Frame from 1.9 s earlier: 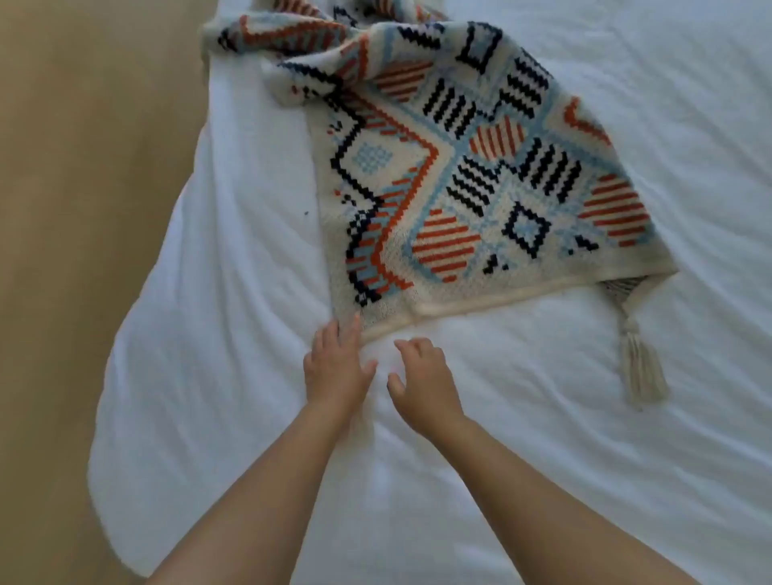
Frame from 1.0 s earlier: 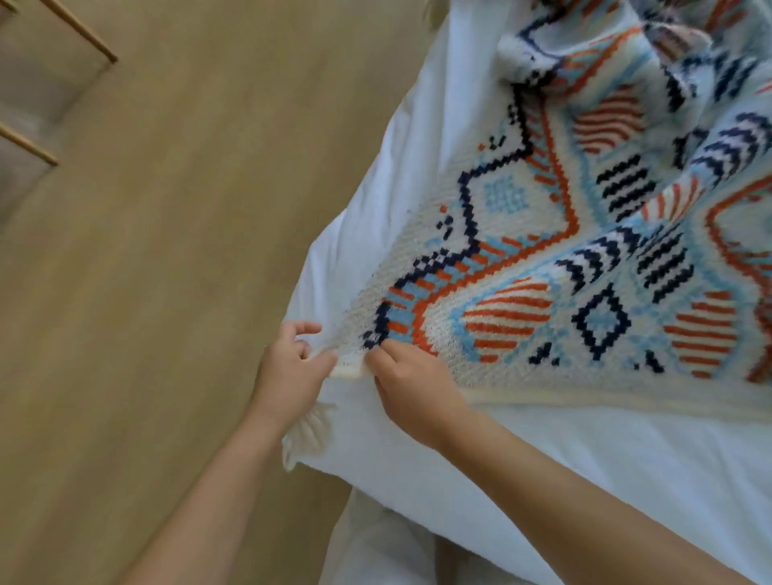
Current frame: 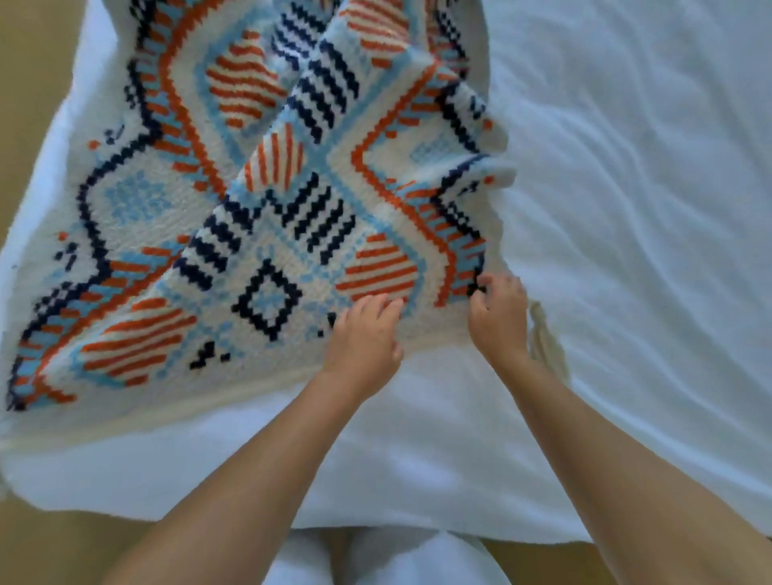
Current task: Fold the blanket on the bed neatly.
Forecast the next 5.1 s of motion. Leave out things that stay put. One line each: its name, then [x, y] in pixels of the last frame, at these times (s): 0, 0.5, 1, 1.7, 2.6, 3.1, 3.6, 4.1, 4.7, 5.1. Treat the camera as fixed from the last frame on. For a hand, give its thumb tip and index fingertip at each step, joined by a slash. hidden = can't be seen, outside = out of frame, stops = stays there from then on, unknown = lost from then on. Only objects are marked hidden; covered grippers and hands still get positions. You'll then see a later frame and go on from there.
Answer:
patterned knit blanket with tassels: [283, 163] [354, 176] [448, 261] [438, 273] [232, 261] [241, 192] [247, 84] [270, 25] outside outside
left hand: [396, 333]/[398, 290] [477, 325]/[469, 290] [582, 451]/[588, 436] [530, 440]/[569, 420] outside/[40, 395] outside/[42, 247] [28, 37]/[85, 26] outside outside outside
right hand: [479, 295]/[477, 285] [508, 300]/[516, 309] [634, 442]/[640, 451] [620, 424]/[617, 437] [46, 378]/[106, 347] [99, 385]/[73, 383] [89, 86]/[124, 81] outside outside outside

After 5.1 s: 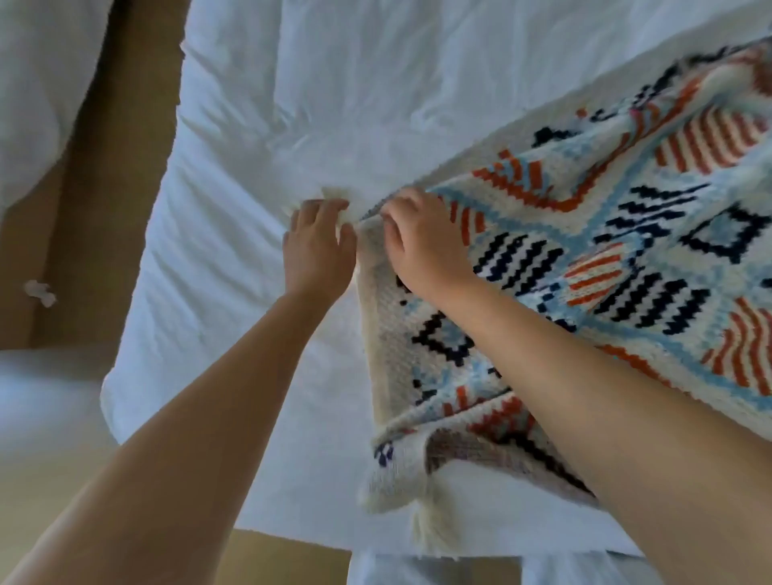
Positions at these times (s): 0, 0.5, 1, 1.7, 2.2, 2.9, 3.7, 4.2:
patterned knit blanket with tassels: [639, 265] [606, 255] [522, 146] [514, 202] [556, 249] [546, 274] [551, 228] [579, 234]
left hand: [345, 226]/[339, 203] [338, 182]/[341, 183] outside/[266, 22] [298, 83]/[305, 40] [373, 381]/[361, 376] [312, 444]/[327, 430] [293, 350]/[294, 340] [326, 202]/[310, 211]
right hand: [392, 222]/[388, 217] [388, 178]/[379, 179] outside [318, 114]/[326, 106] [377, 386]/[396, 374] [310, 434]/[333, 397] [310, 342]/[318, 338] [332, 243]/[335, 258]

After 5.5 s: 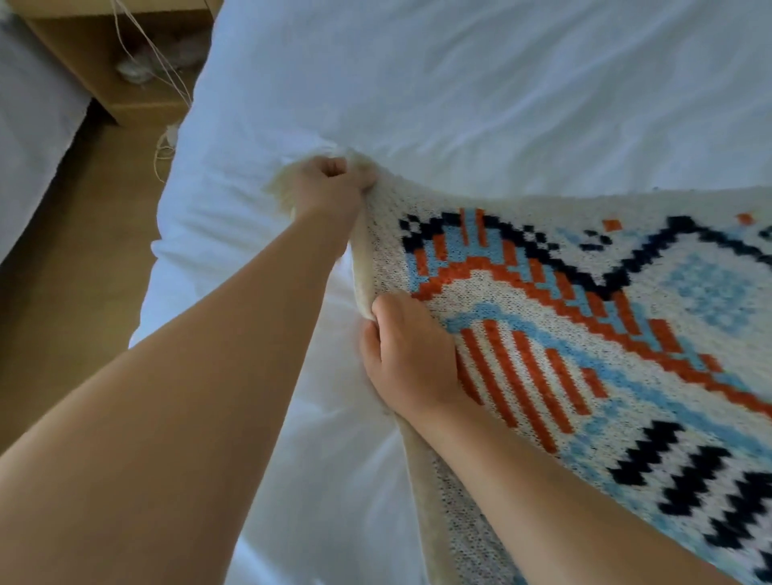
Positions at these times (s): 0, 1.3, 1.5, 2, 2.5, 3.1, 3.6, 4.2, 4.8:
patterned knit blanket with tassels: [627, 386] outside outside outside outside outside outside [697, 536] [661, 572]
left hand: [371, 175]/[354, 179] outside outside outside unknown
right hand: [375, 316]/[380, 326] outside outside outside outside unknown

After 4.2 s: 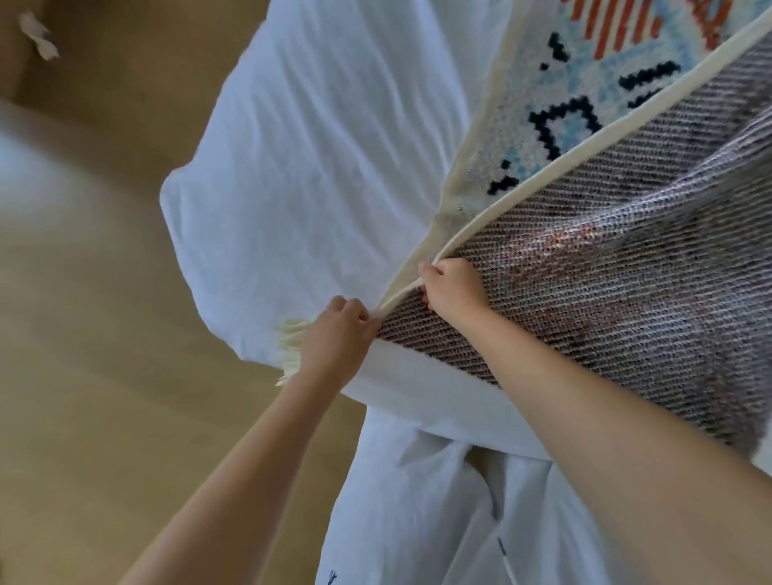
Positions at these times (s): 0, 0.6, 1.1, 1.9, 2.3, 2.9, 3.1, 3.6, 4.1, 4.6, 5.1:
patterned knit blanket with tassels: [615, 205] [579, 233] [614, 266] [568, 242] [613, 214] [614, 226] [623, 212] [625, 189] [645, 148] [724, 37] [719, 17]
left hand: [376, 313]/[363, 315] [347, 339]/[327, 349] [363, 271]/[383, 260] [446, 192]/[452, 208] [529, 126]/[538, 133] [525, 5]/[532, 27] [576, 30]/[600, 59] [631, 27]/[653, 67] outside outside outside
right hand: [421, 258]/[426, 294] [389, 290]/[402, 324] [409, 271]/[411, 278] [367, 273]/[385, 289] [460, 163]/[478, 173] [442, 118]/[470, 118] [494, 89]/[496, 104] [575, 17]/[593, 43] outside outside outside

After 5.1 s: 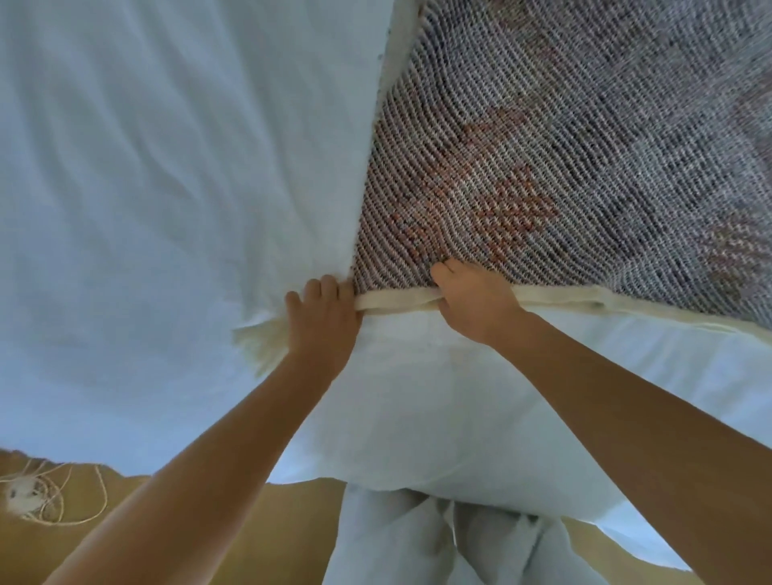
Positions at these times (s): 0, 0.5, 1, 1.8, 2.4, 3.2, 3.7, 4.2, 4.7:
patterned knit blanket with tassels: [591, 139] [556, 136] [578, 100] [540, 90] [558, 108] [624, 132] [655, 145] [661, 154] [669, 148]
left hand: [351, 318]/[332, 311] [317, 332]/[302, 304] [399, 113]/[385, 131] [402, 120]/[369, 115] [386, 255]/[361, 243] [449, 327]/[467, 299] [497, 318]/[509, 279] [643, 303]/[644, 281] outside
right hand: [443, 290]/[437, 274] [425, 309]/[420, 298] [420, 83]/[425, 96] [394, 25]/[402, 45] [409, 242]/[415, 213] [557, 322]/[559, 285] [573, 321]/[554, 293] [714, 329]/[707, 318] outside

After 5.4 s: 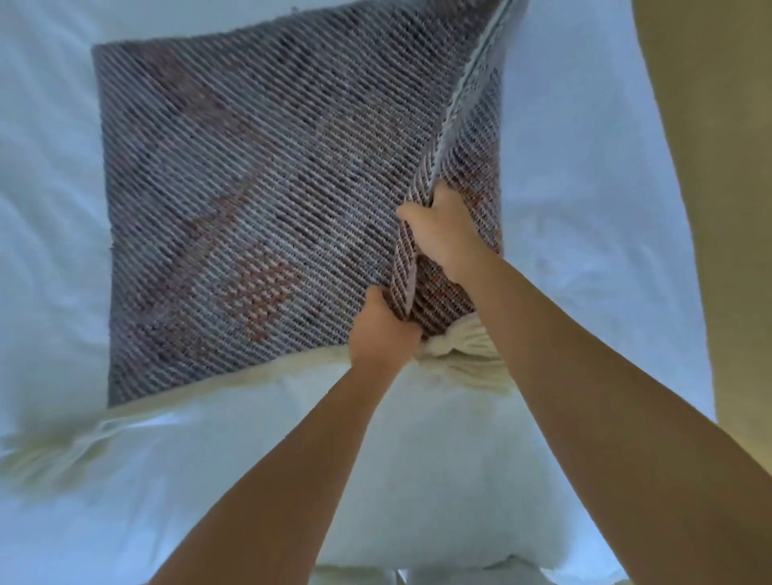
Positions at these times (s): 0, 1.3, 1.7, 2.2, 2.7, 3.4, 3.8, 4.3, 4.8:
patterned knit blanket with tassels: [308, 193] [176, 220] [188, 190] [281, 215] [289, 200] [248, 197] [184, 176] [221, 204] [224, 205]
left hand: [413, 323]/[396, 302] [119, 400]/[134, 399] [121, 325]/[116, 336] [178, 77]/[175, 94] [126, 74]/[136, 87] [141, 216]/[162, 217] [124, 285]/[125, 299] [165, 353]/[150, 358] [145, 349]/[148, 379]
right hand: [405, 208]/[406, 206] [122, 323]/[119, 341] [107, 298]/[121, 310] [166, 105]/[176, 89] [160, 106]/[175, 63] [137, 182]/[159, 149] [148, 241]/[167, 203] [269, 299]/[314, 267] [323, 300]/[360, 308]

